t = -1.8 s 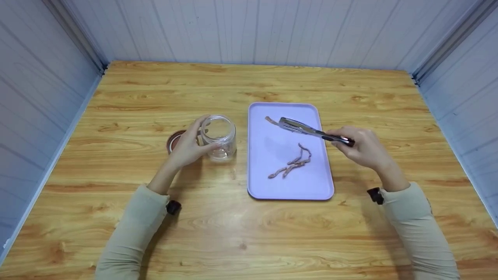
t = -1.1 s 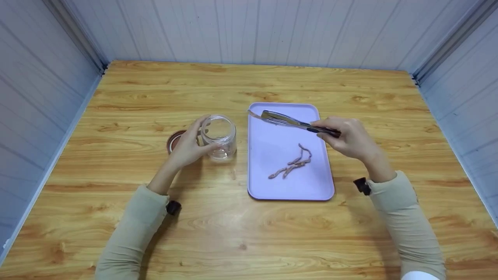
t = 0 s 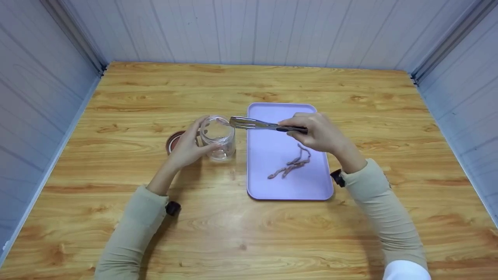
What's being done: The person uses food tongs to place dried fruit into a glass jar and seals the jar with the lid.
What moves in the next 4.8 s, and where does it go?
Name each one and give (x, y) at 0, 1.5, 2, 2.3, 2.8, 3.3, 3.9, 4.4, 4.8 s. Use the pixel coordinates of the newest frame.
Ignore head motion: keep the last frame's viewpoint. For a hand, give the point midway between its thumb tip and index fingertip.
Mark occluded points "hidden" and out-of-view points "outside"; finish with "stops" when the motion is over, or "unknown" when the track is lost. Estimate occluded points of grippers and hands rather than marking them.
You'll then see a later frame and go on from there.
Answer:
metal food tongs: (268, 126) (278, 121) (299, 130) (307, 139) (322, 147) (327, 150) (330, 146) (332, 138) (331, 131)
dried fruit strip: (224, 122) (215, 138) stops
dried fruit strip: (308, 153) (308, 153) (308, 153) (308, 153) (308, 153) (310, 155) (307, 153) (306, 145) (303, 140)
right hand: (280, 128) (291, 125) (310, 134) (318, 143) (333, 152) (339, 154) (341, 151) (343, 143) (342, 137)

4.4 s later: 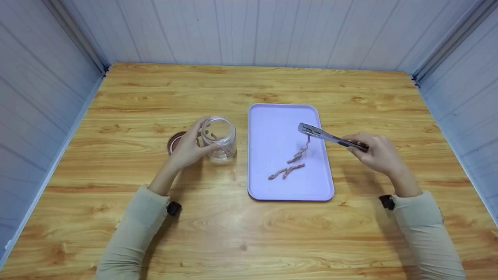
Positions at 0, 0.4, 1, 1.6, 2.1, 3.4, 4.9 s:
metal food tongs: (332, 138) (331, 132) (317, 121) (297, 114) (281, 105) (262, 113) (328, 152)
dried fruit strip: (307, 145) (303, 140) (288, 131) (270, 128) (254, 118) hidden hidden
right hand: (343, 144) (342, 137) (328, 127) (309, 119) (294, 112) (276, 118) (340, 155)

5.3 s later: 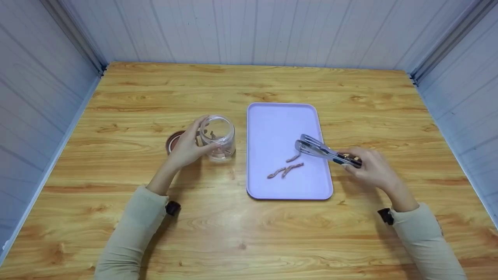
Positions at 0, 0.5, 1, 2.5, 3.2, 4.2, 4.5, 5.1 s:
metal food tongs: (328, 153) (327, 155) (323, 154) (313, 130) (296, 116) (258, 112) (250, 110) (246, 118)
dried fruit strip: (296, 157) (297, 159) (301, 160) (288, 137) (271, 122) (234, 117) (226, 115) (220, 128)
right hand: (338, 158) (338, 160) (333, 158) (323, 135) (308, 122) (271, 117) (263, 117) (261, 122)

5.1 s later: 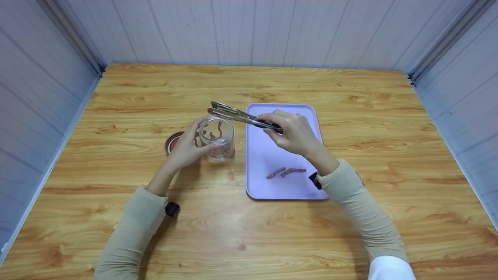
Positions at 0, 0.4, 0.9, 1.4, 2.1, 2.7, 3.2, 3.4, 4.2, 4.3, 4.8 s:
metal food tongs: (245, 118) (269, 123) (299, 135) (309, 155) (314, 161) (313, 165) (314, 165) (315, 164) (322, 145) (322, 143) (321, 132)
dried fruit strip: (275, 173) (275, 173) (275, 173) (275, 173) (275, 173) (274, 171) (274, 170) (275, 168) (276, 146) (276, 144) (272, 133)
right hand: (260, 123) (282, 126) (311, 139) (321, 155) (326, 161) (326, 165) (327, 165) (328, 164) (334, 147) (334, 145) (333, 135)

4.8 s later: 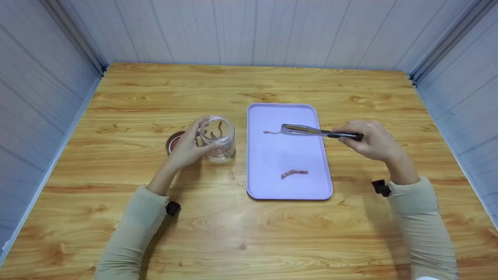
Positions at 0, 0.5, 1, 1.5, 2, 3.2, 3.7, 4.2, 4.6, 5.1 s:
metal food tongs: (321, 132) (313, 125) (297, 121) (281, 121) (266, 122) (304, 132) (320, 145) (333, 161) (340, 170) (340, 173)
dried fruit strip: (272, 133) (264, 126) (248, 122) (233, 122) (220, 125) hidden hidden hidden hidden hidden
right hand: (333, 135) (325, 128) (309, 124) (293, 123) (278, 124) (316, 135) (331, 148) (345, 163) (352, 172) (352, 176)

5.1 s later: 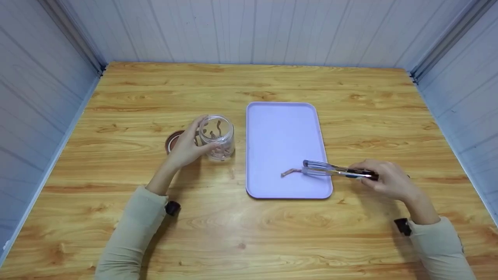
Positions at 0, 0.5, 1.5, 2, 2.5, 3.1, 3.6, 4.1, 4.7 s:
metal food tongs: (339, 171) (338, 172) (335, 167) (335, 158) (335, 149) (324, 130) (310, 119) (292, 115) (275, 116)
dried fruit strip: (293, 170) (294, 170) (290, 164) (288, 152) (287, 143) (275, 125) (259, 115) (242, 115) (227, 119)
right hand: (352, 174) (351, 174) (348, 170) (348, 161) (348, 152) (338, 134) (324, 123) (306, 117) (289, 116)

